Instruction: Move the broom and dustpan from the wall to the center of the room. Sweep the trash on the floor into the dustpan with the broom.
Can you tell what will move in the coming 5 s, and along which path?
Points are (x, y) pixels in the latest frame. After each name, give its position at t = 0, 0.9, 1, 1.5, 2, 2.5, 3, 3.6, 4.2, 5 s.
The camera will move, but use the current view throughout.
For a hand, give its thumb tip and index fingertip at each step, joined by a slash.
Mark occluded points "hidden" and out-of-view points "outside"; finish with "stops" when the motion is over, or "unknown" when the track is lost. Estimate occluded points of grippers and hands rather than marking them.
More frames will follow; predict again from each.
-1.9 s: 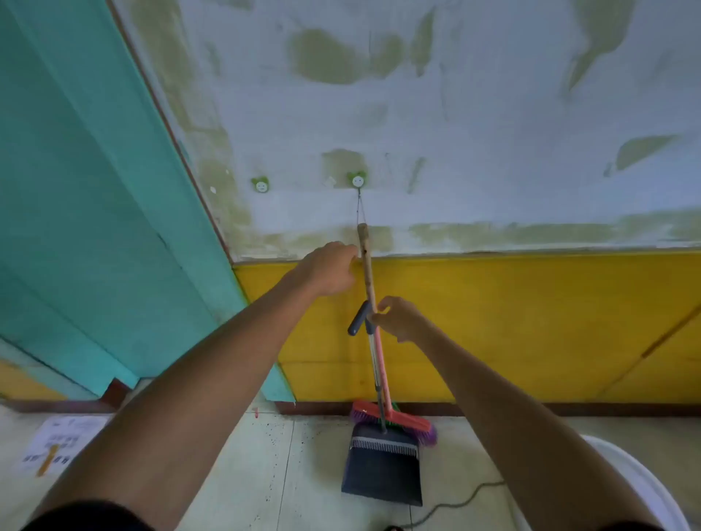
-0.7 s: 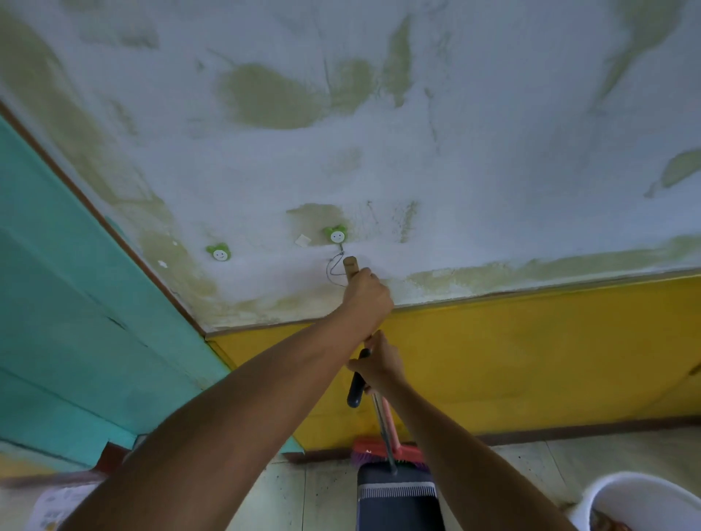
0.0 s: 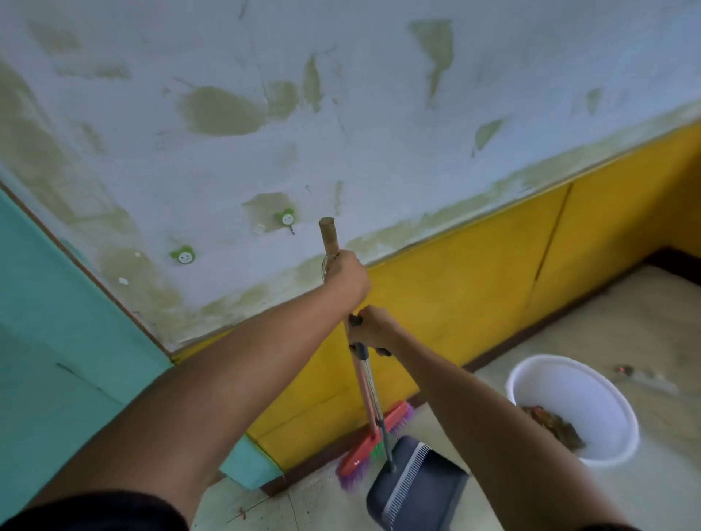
red broom with wooden handle: (361, 383) (586, 496) (634, 511) outside outside outside outside hidden hidden hidden
dark gray long-handled dustpan: (411, 480) outside outside outside outside outside outside hidden hidden hidden
left hand: (336, 290)/(330, 293) outside outside outside outside outside unknown
right hand: (358, 335)/(362, 337) outside outside unknown

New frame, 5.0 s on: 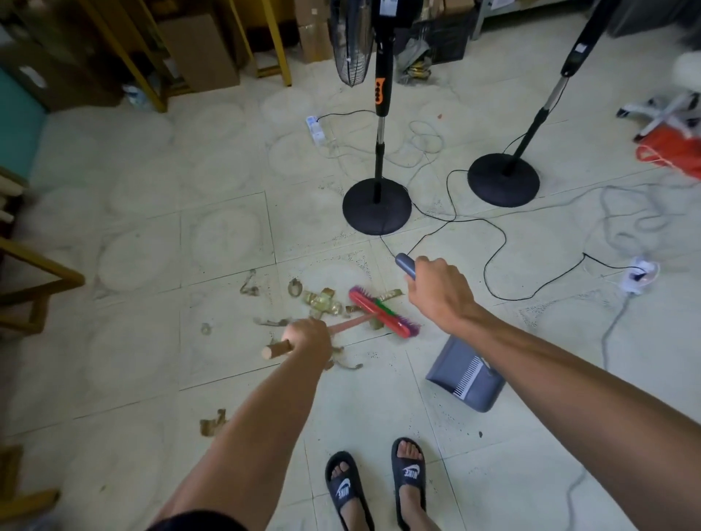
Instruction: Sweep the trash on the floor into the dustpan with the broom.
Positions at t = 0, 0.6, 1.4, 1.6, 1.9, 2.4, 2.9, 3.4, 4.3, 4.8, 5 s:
red broom with wooden handle: (345, 325) (239, 384) (187, 272) (193, 285) (203, 312) (177, 312) (119, 321) (121, 333) (155, 370) (218, 407) (243, 377)
dark gray long-handled dustpan: (468, 372) (427, 366) (282, 267) (281, 260) (304, 259) (334, 258) (257, 283) (211, 296) (278, 263) (286, 269) (292, 261)
pile of tape and cardboard scraps: (326, 312) (288, 374) (273, 350) (272, 352) (275, 351) (280, 350) (262, 370) (255, 368) (259, 366) (264, 370) (263, 359)
left hand: (312, 339)/(307, 333) (178, 409)/(176, 406) (180, 295)/(173, 302) (182, 309)/(175, 310) (183, 334)/(184, 339) (168, 349)/(172, 357) (132, 347)/(132, 355) (125, 351)/(123, 349) (187, 391)/(189, 402) (258, 402)/(256, 418) (279, 374)/(279, 389)
right hand: (414, 275)/(423, 272) (351, 269)/(355, 266) (217, 206)/(221, 205) (211, 199)/(220, 197) (223, 205)/(228, 203) (254, 243)/(262, 235) (223, 260)/(236, 250) (183, 265)/(198, 254) (214, 252)/(226, 244) (226, 254)/(239, 244) (230, 247)/(241, 239)

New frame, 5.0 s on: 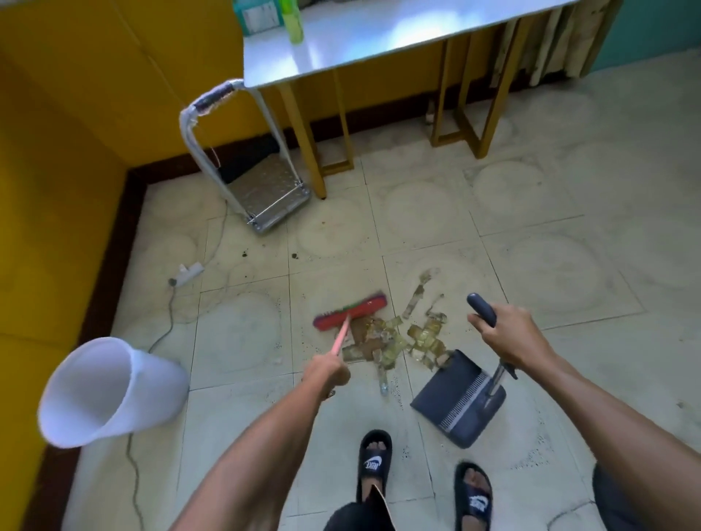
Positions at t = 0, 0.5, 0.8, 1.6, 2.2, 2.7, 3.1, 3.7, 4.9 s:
red broom with wooden handle: (340, 337) (409, 281) (425, 297) (353, 313) (406, 345) (445, 362) (412, 338) (403, 404) (406, 525)
dark gray long-handled dustpan: (460, 396) (513, 398) (499, 383) (482, 413) (476, 385) (472, 395) (475, 425) (453, 454) outside
pile of tape and cardboard scraps: (392, 335) (432, 345) (438, 339) (408, 360) (434, 354) (452, 383) (442, 407) (432, 423) outside
left hand: (337, 374)/(327, 372) (391, 312)/(383, 311) (401, 316)/(397, 314) (320, 346)/(315, 346) (397, 380)/(396, 374) (428, 381)/(440, 384) (396, 350)/(399, 347) (392, 450)/(392, 443) outside
right hand: (471, 316)/(485, 329) (520, 330)/(532, 340) (517, 329)/(540, 344) (490, 328)/(511, 345) (482, 317)/(501, 332) (469, 316)/(483, 332) (477, 338)/(499, 353) (459, 376)/(475, 389) outside

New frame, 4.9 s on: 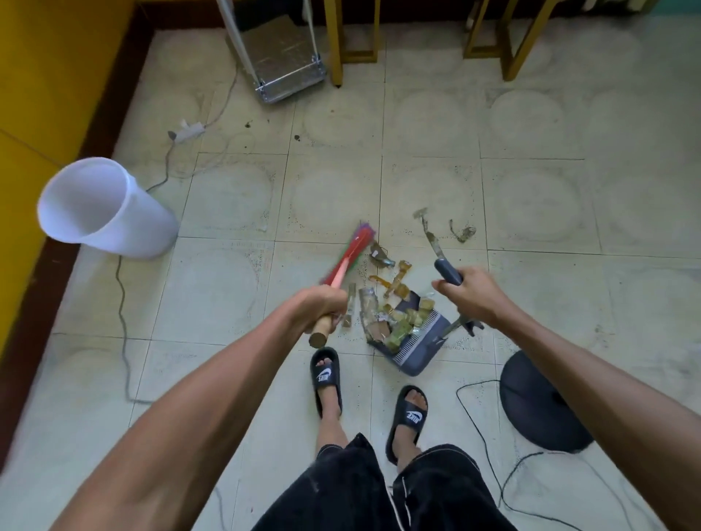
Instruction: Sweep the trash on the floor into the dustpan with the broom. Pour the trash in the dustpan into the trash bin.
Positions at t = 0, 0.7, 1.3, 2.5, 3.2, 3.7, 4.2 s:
red broom with wooden handle: (340, 276) (394, 236) (446, 166) (347, 226) (160, 150) outside outside
dark gray long-handled dustpan: (416, 336) (429, 308) (380, 242) (364, 244) (186, 157) outside outside
pile of tape and cardboard scraps: (394, 310) (428, 286) (387, 229) (366, 229) (144, 131) outside outside
left hand: (333, 315)/(335, 311) (361, 268)/(364, 271) (424, 181)/(423, 181) (311, 252)/(320, 254) (137, 190)/(169, 186) outside outside
right hand: (433, 286)/(447, 298) (472, 268)/(470, 286) (439, 227)/(432, 244) (388, 202)/(390, 219) (173, 79)/(178, 92) outside outside

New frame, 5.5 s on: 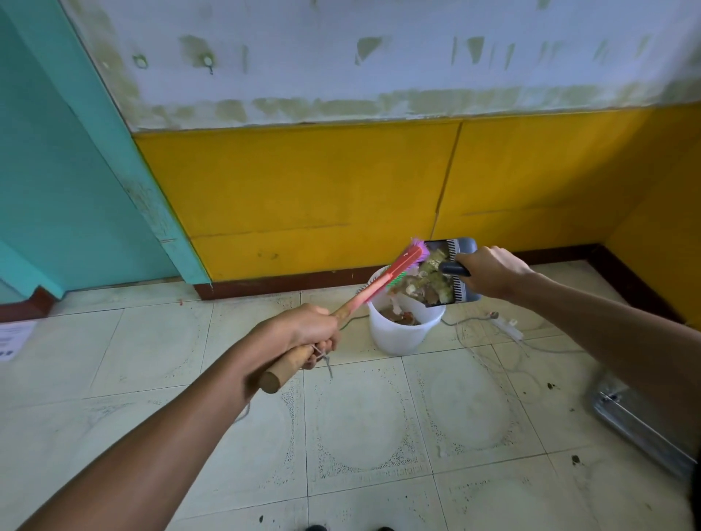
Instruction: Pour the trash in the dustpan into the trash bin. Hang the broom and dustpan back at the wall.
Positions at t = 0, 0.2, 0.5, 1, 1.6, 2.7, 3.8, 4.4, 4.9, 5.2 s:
red broom with wooden handle: (361, 299) (356, 291) (373, 264) (376, 255) (383, 251) (307, 166) (192, 18) (203, 2) outside outside
dark gray long-handled dustpan: (451, 274) (446, 273) (444, 273) (440, 280) (442, 268) (376, 279) (252, 128) (219, 35) (231, 120) (232, 114)
pile of tape and cardboard scraps: (427, 281) (423, 284) (419, 283) (404, 295) (414, 303) (414, 303) hidden hidden hidden hidden
left hand: (331, 337)/(342, 335) (334, 330)/(345, 323) (356, 300)/(363, 300) (360, 295)/(365, 292) (373, 289)/(378, 280) (311, 48)/(322, 88) outside outside outside outside
right hand: (457, 268)/(467, 269) (449, 266)/(461, 267) (452, 262)/(462, 265) (447, 266)/(447, 265) (452, 245)/(456, 247) (419, 67)/(426, 71) (222, 7)/(223, 28) outside/(201, 18) (183, 37)/(187, 9) (169, 7)/(185, 6)

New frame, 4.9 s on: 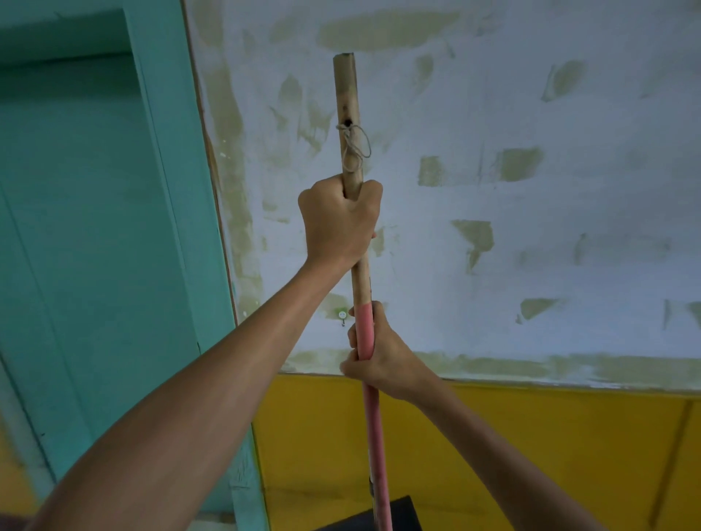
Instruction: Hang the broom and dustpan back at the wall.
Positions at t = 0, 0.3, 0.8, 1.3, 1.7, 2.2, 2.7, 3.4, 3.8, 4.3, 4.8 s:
red broom with wooden handle: (365, 328) (363, 323) (358, 304) (343, 335) (352, 343) (351, 364) (347, 406) (323, 421) (306, 418) (315, 397) (320, 398)
dark gray long-handled dustpan: (392, 515) (397, 506) (375, 406) (358, 437) (365, 439) (368, 468) (356, 448) (311, 470) (314, 465) (323, 457) (327, 450)
left hand: (370, 190)/(359, 220) (368, 187)/(357, 215) (366, 140)/(344, 129) (321, 112)/(325, 140) (359, 132)/(342, 145) (334, 161)/(327, 114) (350, 222)/(355, 197) (319, 235)/(323, 218) (309, 246)/(315, 228) (317, 232)/(320, 231) (320, 256)/(327, 236)
right hand: (340, 362)/(352, 327) (332, 332)/(351, 322) (329, 319)/(356, 321) (312, 349)/(344, 349) (325, 348)/(352, 352) (325, 370)/(352, 373) (382, 232)/(378, 249) (315, 297)/(308, 287) (300, 305)/(309, 295) (295, 289)/(332, 275) (304, 291)/(327, 286)

